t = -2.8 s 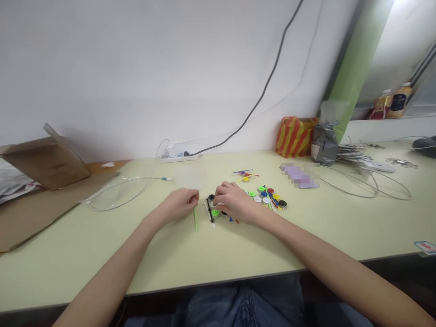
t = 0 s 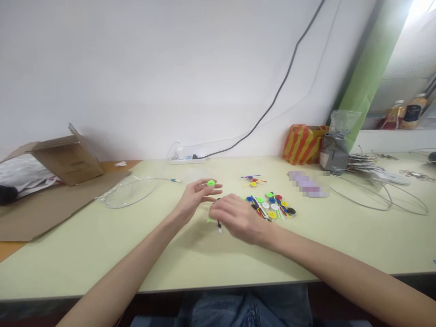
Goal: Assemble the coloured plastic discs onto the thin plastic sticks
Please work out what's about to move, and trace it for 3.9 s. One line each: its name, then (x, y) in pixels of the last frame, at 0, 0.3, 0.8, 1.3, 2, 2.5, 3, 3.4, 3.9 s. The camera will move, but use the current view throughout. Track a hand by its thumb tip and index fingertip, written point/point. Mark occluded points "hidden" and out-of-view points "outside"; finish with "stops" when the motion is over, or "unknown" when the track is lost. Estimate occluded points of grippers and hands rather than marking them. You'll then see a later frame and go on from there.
green plastic disc: (211, 183) (230, 181) (232, 190) stops
green plastic stick: (210, 218) (243, 178) (238, 201) (239, 194) (240, 190) (238, 191) (241, 186) stops
left hand: (217, 185)/(218, 183) (236, 186)/(235, 180) (239, 192)/(238, 188) (242, 193)/(241, 184) (242, 191)/(239, 184) (242, 193)/(240, 185) (244, 197)/(245, 183) (240, 195)/(243, 184) (238, 194)/(243, 186)
right hand: (217, 213)/(210, 220) (243, 174)/(244, 177) (235, 189)/(238, 192) (239, 190)/(241, 187) (239, 189)/(240, 189) (237, 192)/(240, 186) (242, 189)/(240, 189) stops

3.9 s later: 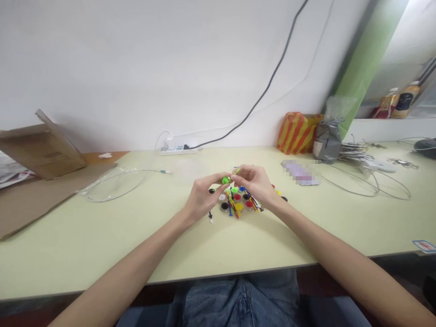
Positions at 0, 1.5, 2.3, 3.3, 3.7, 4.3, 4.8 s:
green plastic disc: (225, 180) (226, 178) (246, 169) hidden hidden hidden hidden
green plastic stick: (230, 176) (231, 177) (247, 168) hidden hidden hidden hidden
black plastic disc: (211, 191) (211, 191) (211, 191) (211, 191) (209, 185) (211, 178) (188, 169)
left hand: (229, 185)/(234, 177) (225, 182)/(229, 176) (213, 178)/(218, 157) (193, 175)/(205, 168) (190, 174)/(197, 167) (199, 172)/(203, 169) (197, 170)/(197, 167)
right hand: (230, 178)/(231, 180) (225, 181)/(228, 184) (254, 165)/(248, 167) (218, 185)/(216, 186) (213, 182)/(211, 186) (214, 177)/(213, 178) (205, 174)/(200, 175)

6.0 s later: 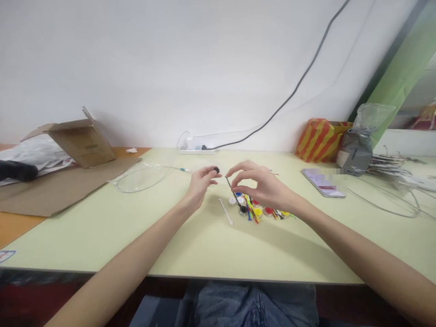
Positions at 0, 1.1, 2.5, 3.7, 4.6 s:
black plastic disc: (217, 170) (246, 185) (243, 182) (242, 185) (267, 182)
black plastic stick: (233, 192) (248, 184) (240, 182) (240, 183) (266, 182)
left hand: (219, 171)/(219, 169) (249, 193)/(243, 183) (246, 188)/(245, 179) (248, 192)/(238, 192) (233, 182)/(235, 185)
right hand: (234, 188)/(234, 193) (252, 184)/(252, 187) (246, 186)/(246, 193) (246, 191)/(244, 189) (271, 180)/(269, 182)

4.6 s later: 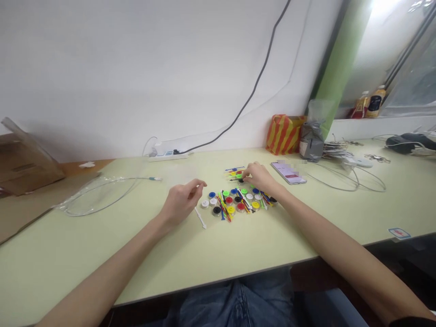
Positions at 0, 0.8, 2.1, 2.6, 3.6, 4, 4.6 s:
white plastic disc: (204, 204) (205, 204) (193, 184) (205, 190) (218, 187) (217, 190) (217, 186)
white plastic stick: (200, 217) (200, 217) (202, 241) (229, 170) (220, 185) (217, 189) (215, 187)
left hand: (203, 188)/(207, 190) (207, 200)/(208, 203) (196, 186)/(197, 182) (212, 193)/(210, 191) (225, 189)/(224, 186) (227, 191)/(223, 192) (225, 188)/(225, 184)
right hand: (245, 179)/(243, 180) (226, 188)/(223, 190) (198, 234)/(201, 239) (233, 169)/(231, 170) (223, 183)/(226, 182) (221, 186)/(225, 187) (224, 185)/(223, 183)

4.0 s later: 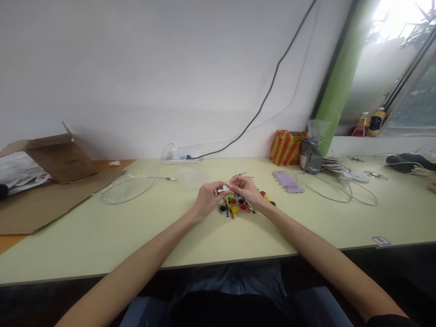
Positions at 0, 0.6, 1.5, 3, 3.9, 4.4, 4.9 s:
white plastic disc: (225, 189) (226, 185) (227, 188) (226, 184) (248, 164) (249, 183) (245, 184)
white plastic stick: (225, 189) (224, 187) (224, 189) (225, 185) (246, 164) (248, 183) (244, 185)
left hand: (233, 191)/(229, 192) (232, 188)/(232, 186) (232, 192)/(231, 188) (227, 186)/(230, 180) (227, 187)/(225, 171) (220, 188)/(226, 173) (220, 188)/(226, 174)
right hand: (228, 186)/(231, 188) (231, 185)/(230, 184) (232, 187)/(232, 188) (229, 184)/(227, 183) (245, 168)/(245, 169) (251, 181)/(251, 182) (249, 183)/(248, 184)

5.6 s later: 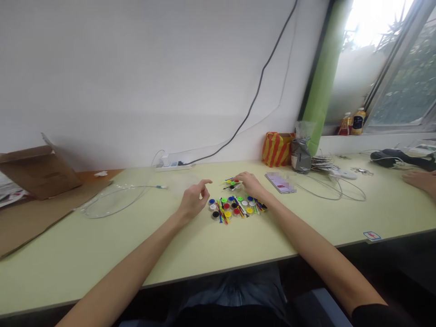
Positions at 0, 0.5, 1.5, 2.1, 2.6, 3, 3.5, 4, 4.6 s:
clear plastic bag: (182, 183) (182, 183) (185, 185) (195, 168) (215, 176) (215, 170) (211, 181) (209, 182) (211, 187)
left hand: (205, 192)/(212, 184) (205, 192)/(212, 183) (190, 193)/(190, 188) (189, 178)/(195, 174) (202, 187)/(212, 187) (213, 194)/(215, 170) (187, 191)/(212, 169) (191, 195)/(218, 172) (193, 192)/(215, 170)
right hand: (245, 185)/(233, 181) (237, 189)/(232, 186) (237, 189)/(232, 188) (230, 182)/(223, 171) (235, 176)/(235, 165) (227, 180)/(230, 183) (227, 183)/(220, 185) (225, 188)/(218, 189) (219, 195)/(212, 194)

